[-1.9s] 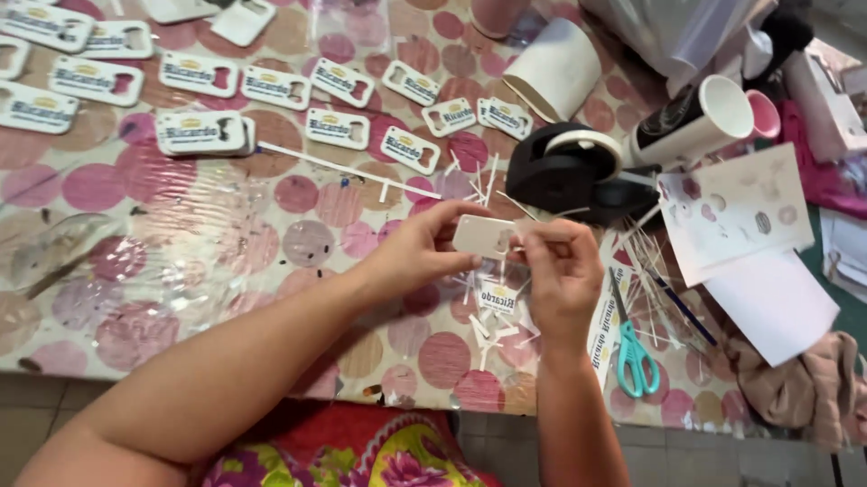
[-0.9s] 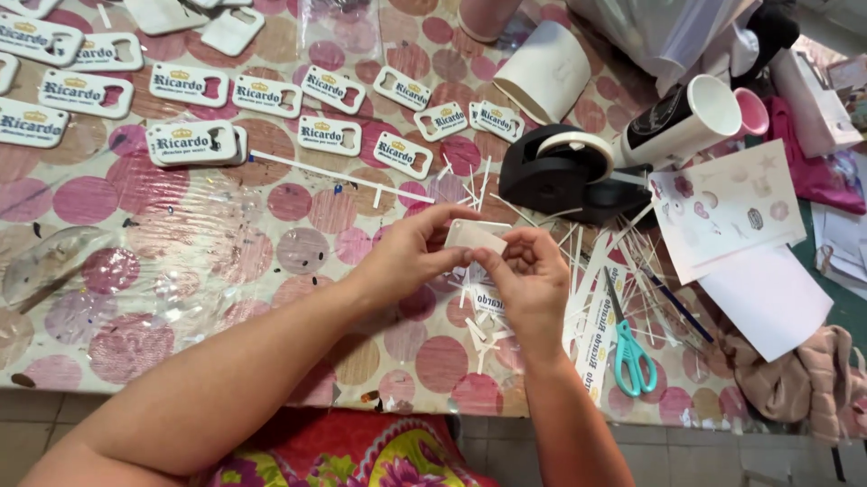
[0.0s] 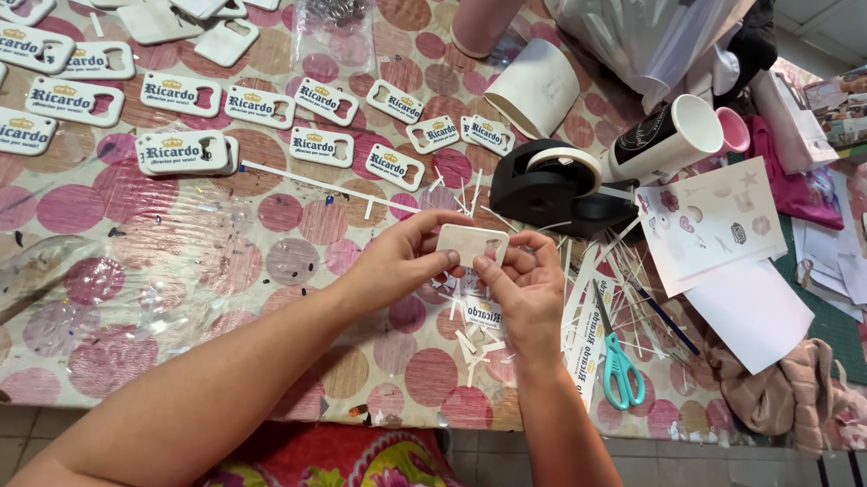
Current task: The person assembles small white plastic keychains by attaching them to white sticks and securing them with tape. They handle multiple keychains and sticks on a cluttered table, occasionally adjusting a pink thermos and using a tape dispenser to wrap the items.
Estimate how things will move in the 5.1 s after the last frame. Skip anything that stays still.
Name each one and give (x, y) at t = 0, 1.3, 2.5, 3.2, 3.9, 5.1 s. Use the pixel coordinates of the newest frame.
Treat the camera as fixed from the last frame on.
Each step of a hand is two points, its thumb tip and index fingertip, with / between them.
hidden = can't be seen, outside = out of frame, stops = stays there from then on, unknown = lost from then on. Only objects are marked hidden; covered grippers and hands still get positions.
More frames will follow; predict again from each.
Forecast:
white plastic bottle-opener keychain: (471, 246) (469, 245) (472, 249) (472, 251) (492, 257) hidden
left hand: (457, 257)/(470, 218) (456, 257)/(472, 216) (455, 263)/(474, 222) (458, 259)/(471, 241) (480, 265)/(488, 252) (567, 200)/(560, 200)
right hand: (480, 259)/(510, 239) (477, 259)/(506, 237) (478, 254)/(502, 222) (477, 259)/(497, 230) (493, 265)/(507, 238) (638, 186)/(641, 190)

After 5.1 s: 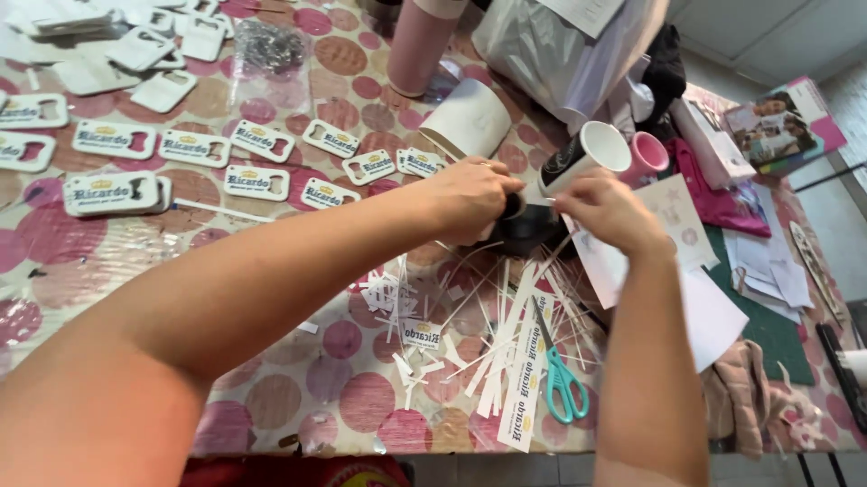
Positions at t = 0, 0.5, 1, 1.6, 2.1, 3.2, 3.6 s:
white plastic bottle-opener keychain: hidden hidden hidden (381, 223) (383, 226) (372, 237) (372, 245)
short piece of translucent tape: (539, 202) (550, 213) (587, 219) (393, 230) (390, 231) hidden hidden
left hand: (493, 217)/(488, 217) (520, 232)/(518, 234) (522, 212)/(519, 212) (375, 237)/(373, 239) (372, 239)/(373, 237) (370, 243)/(368, 249) (373, 254)/(364, 262)
right hand: (554, 200)/(560, 204) (560, 214)/(563, 212) (595, 234)/(592, 224) (398, 242)/(397, 242) (394, 240)/(391, 240) (371, 265)/(368, 257) (375, 266)/(369, 246)

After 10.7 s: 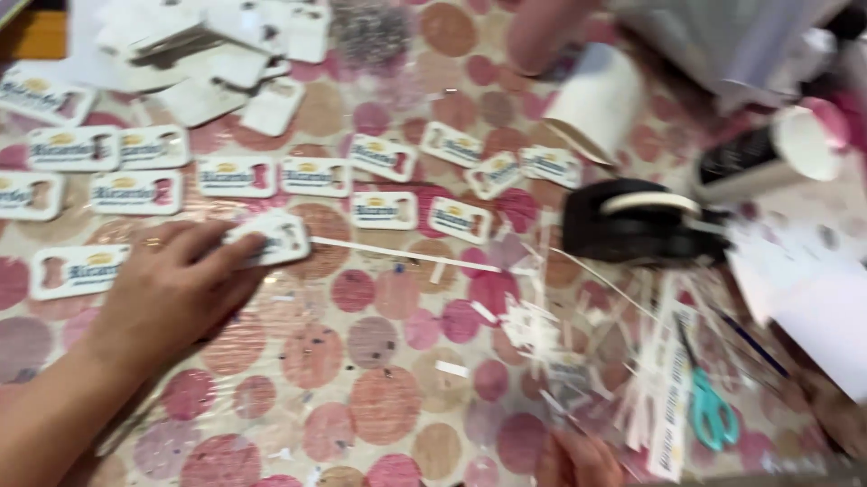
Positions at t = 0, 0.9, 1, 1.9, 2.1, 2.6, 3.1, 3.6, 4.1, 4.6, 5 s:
white plastic bottle-opener keychain: (267, 239) (233, 216) stops
pink thermos with black top: (549, 30) (549, 30) (549, 30) outside outside (562, 113) (497, 382) (453, 325) (451, 348) (454, 362) (453, 359)
stack of white Ricardo keychains: (257, 252) (224, 230) stops
dark blue pen: (749, 342) (772, 349) (774, 310) hidden hidden hidden hidden (767, 363) stops
left hand: (262, 271)/(260, 243) (340, 371)/(337, 324) (353, 420)/(360, 367) (324, 405)/(311, 367) (329, 410)/(314, 372) (337, 449)/(317, 379) outside/(526, 367) (462, 413)/(479, 307) (494, 404)/(472, 370) (499, 417)/(452, 407) (492, 409)/(454, 412)
right hand: (550, 434)/(558, 429) (762, 361)/(777, 347) (772, 328)/(783, 310) outside outside outside outside/(762, 389) (550, 344)/(547, 282) (529, 314)/(504, 287) (533, 385)/(601, 372) (522, 422)/(613, 423)

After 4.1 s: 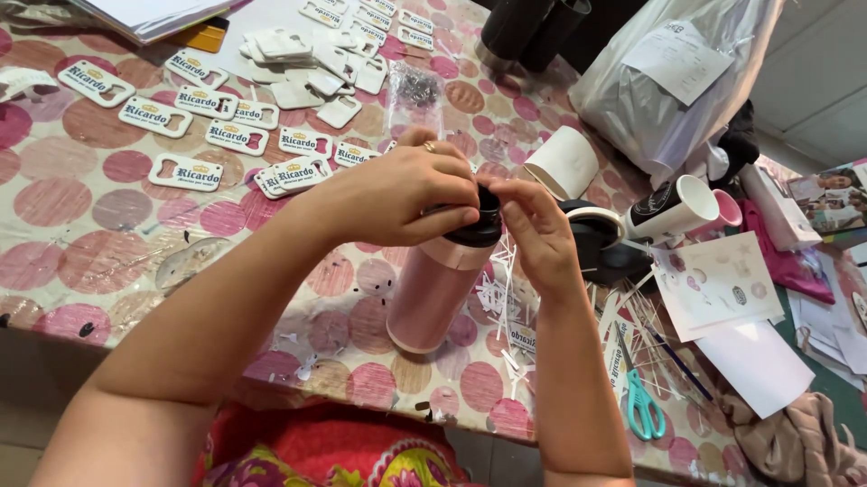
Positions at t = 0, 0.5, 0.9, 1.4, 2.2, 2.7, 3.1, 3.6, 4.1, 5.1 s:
pink thermos with black top: (440, 275) (455, 265) (452, 261) (459, 256) (457, 256) (457, 257) (460, 255) (456, 253) (463, 244) (463, 250)
pale strip of tape: hidden hidden hidden (498, 255) (495, 256) (484, 279) (458, 288) (520, 276) (609, 425) (654, 439)
left hand: (474, 219)/(463, 216) (476, 227)/(448, 230) (472, 229)/(449, 236) (480, 231)/(449, 233) (478, 232)/(441, 233) (481, 230)/(443, 232) (478, 223)/(444, 227) (473, 212)/(440, 222) (467, 210)/(429, 215) (482, 216)/(436, 220)
right hand: (499, 204)/(487, 185) (497, 264)/(540, 254) (487, 264)/(541, 257) (492, 262)/(538, 261) (504, 260)/(535, 281) (493, 294)/(529, 316) (478, 311)/(513, 330) (525, 278)/(525, 276) (615, 417)/(623, 420) (491, 275)/(535, 265)

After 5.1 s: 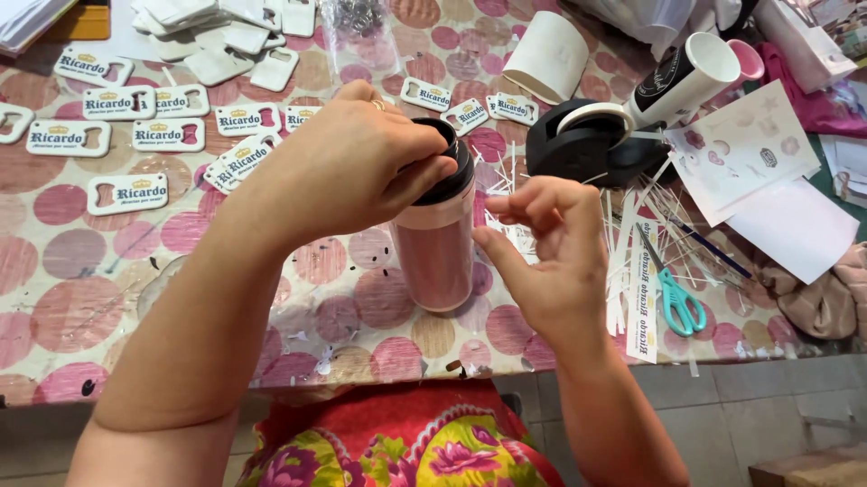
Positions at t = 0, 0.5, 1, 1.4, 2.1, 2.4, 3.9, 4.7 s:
left hand: (452, 167)/(397, 186) (459, 174)/(403, 193) (454, 173)/(401, 192) (449, 180)/(406, 195) stops
right hand: (479, 235)/(527, 212) (465, 216)/(519, 215) (482, 218)/(531, 213) (474, 221)/(529, 205) (477, 222)/(526, 209) (474, 224)/(526, 212) (482, 219)/(529, 220) (489, 211)/(518, 226)

